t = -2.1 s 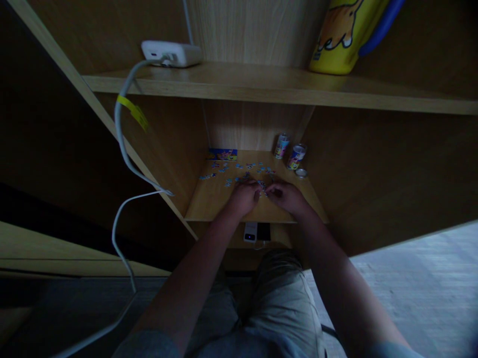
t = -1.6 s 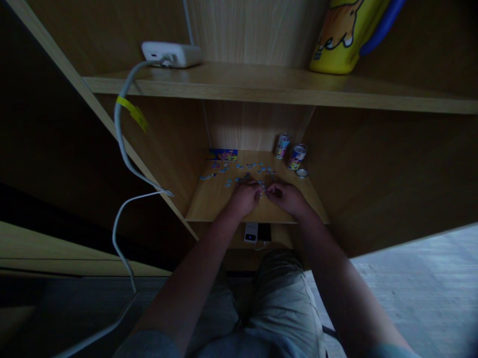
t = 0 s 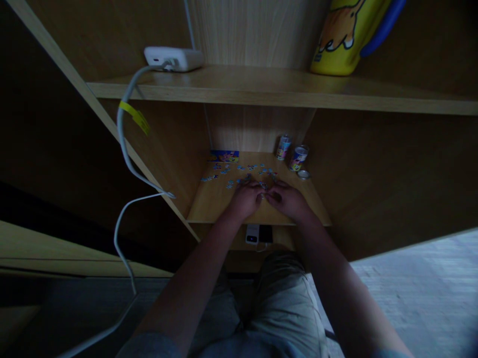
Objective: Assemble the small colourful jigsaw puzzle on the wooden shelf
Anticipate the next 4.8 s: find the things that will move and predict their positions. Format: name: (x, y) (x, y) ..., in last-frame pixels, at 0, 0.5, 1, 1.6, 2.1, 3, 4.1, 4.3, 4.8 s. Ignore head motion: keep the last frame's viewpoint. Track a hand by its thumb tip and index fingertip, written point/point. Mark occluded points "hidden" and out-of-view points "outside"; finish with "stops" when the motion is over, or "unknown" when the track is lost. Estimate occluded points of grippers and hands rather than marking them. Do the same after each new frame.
left hand: (259, 195)/(267, 195) (259, 195)/(266, 196) (260, 193)/(266, 194) (232, 162)/(230, 167) unknown
right hand: (267, 196)/(268, 198) (268, 195)/(268, 197) (268, 193)/(268, 196) (272, 182)/(275, 189) (274, 181)/(275, 188) (270, 190)/(269, 190) stops

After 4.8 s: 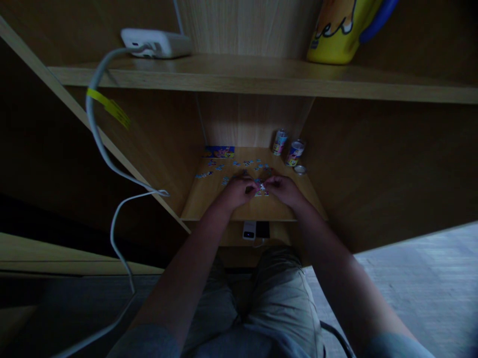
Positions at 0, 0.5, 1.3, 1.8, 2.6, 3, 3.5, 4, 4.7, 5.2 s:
right hand: (264, 185)/(264, 188) (263, 186)/(263, 188) (262, 186)/(262, 188) (268, 180)/(267, 183) (266, 194)/(268, 194) (266, 194)/(267, 194) (268, 193)/(265, 192) (266, 194)/(264, 194) (276, 182)/(278, 182) (274, 175)/(280, 175)

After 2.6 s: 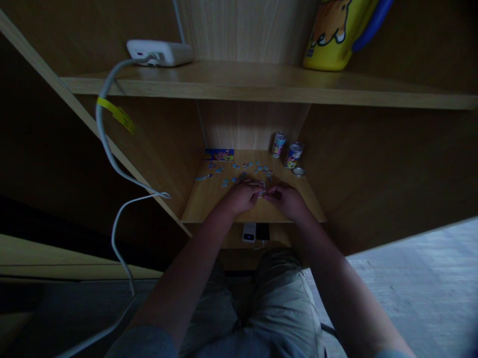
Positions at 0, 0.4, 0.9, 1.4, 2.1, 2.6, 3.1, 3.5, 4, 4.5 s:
left hand: (258, 194)/(268, 194) (258, 194)/(267, 194) (257, 194)/(267, 194) (258, 194)/(267, 194) (257, 194)/(267, 194) (257, 194)/(266, 194) (257, 194)/(266, 195) (251, 188)/(256, 186) (220, 183)/(219, 177) (218, 179)/(223, 174)
right hand: (265, 196)/(267, 196) (266, 196)/(267, 196) (267, 195)/(265, 194) (266, 196)/(263, 196) (275, 184)/(278, 184) (274, 177)/(280, 177) stops

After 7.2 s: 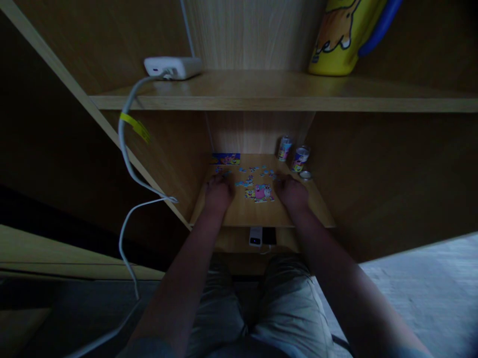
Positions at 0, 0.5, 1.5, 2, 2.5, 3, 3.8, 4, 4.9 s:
small jigsaw piece: hidden (237, 186) (239, 194) (241, 195) (238, 192) (242, 195) (268, 186) (268, 186) (266, 192)
left hand: (229, 186)/(231, 181) (240, 187)/(238, 191) (239, 200)/(242, 198) (240, 197)/(241, 197) (240, 195)/(238, 196) (243, 197)/(242, 198) (265, 190)/(268, 187) (263, 191)/(268, 190) (262, 193)/(266, 195)
right hand: (279, 181)/(285, 184) (279, 182)/(284, 183) (260, 191)/(262, 190) (264, 187)/(263, 191) (270, 181)/(264, 189) (271, 181)/(266, 189) (266, 187)/(268, 189) (267, 188)/(268, 189) (266, 193)/(268, 194)

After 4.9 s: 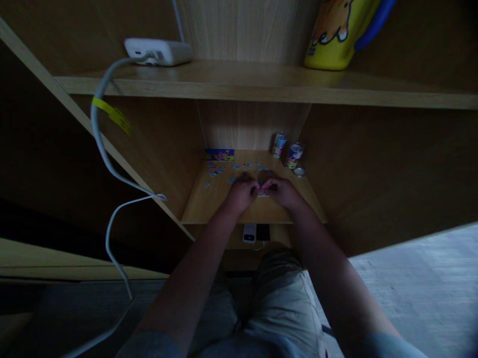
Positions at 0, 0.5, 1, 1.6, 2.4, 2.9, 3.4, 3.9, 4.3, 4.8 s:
left hand: (256, 190)/(260, 192) (257, 190)/(260, 192) (255, 190)/(260, 193) (260, 198)/(269, 198) (250, 219)/(252, 223) (245, 227)/(249, 229) (245, 227)/(249, 229) (245, 227)/(250, 230) (247, 228)/(250, 230) (231, 217)/(236, 219)
right hand: (260, 190)/(262, 191) (259, 191)/(262, 192) (264, 184)/(265, 185) (283, 172)/(281, 172) (282, 181)/(276, 178) (279, 181)/(276, 180) (254, 201)/(245, 193) (255, 204)/(246, 194) (259, 197)/(254, 193) (267, 190)/(265, 186)

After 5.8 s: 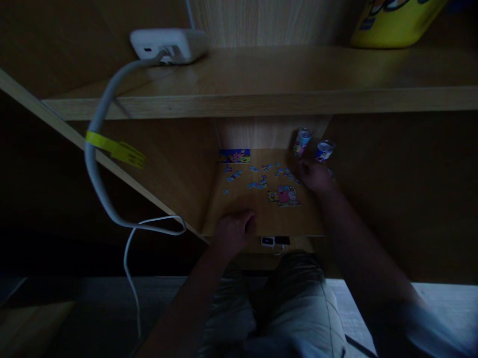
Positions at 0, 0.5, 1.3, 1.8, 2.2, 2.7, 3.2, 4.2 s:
small blue jigsaw piece: hidden hidden hidden hidden (263, 186) (259, 187) (248, 184) (247, 181)
left hand: (253, 222)/(254, 222) (235, 196)/(233, 194) (221, 200)/(223, 197) (235, 191)/(234, 194) (262, 191)/(260, 191) (258, 189)/(258, 190) (247, 186)/(249, 187) (244, 183)/(248, 184)
right hand: (298, 166)/(295, 166) (297, 166)/(297, 168) (303, 170)/(303, 173) (295, 172)/(296, 173) (295, 171)/(295, 172) (297, 168)/(294, 170) (298, 173)/(292, 174) (294, 175)/(290, 178)

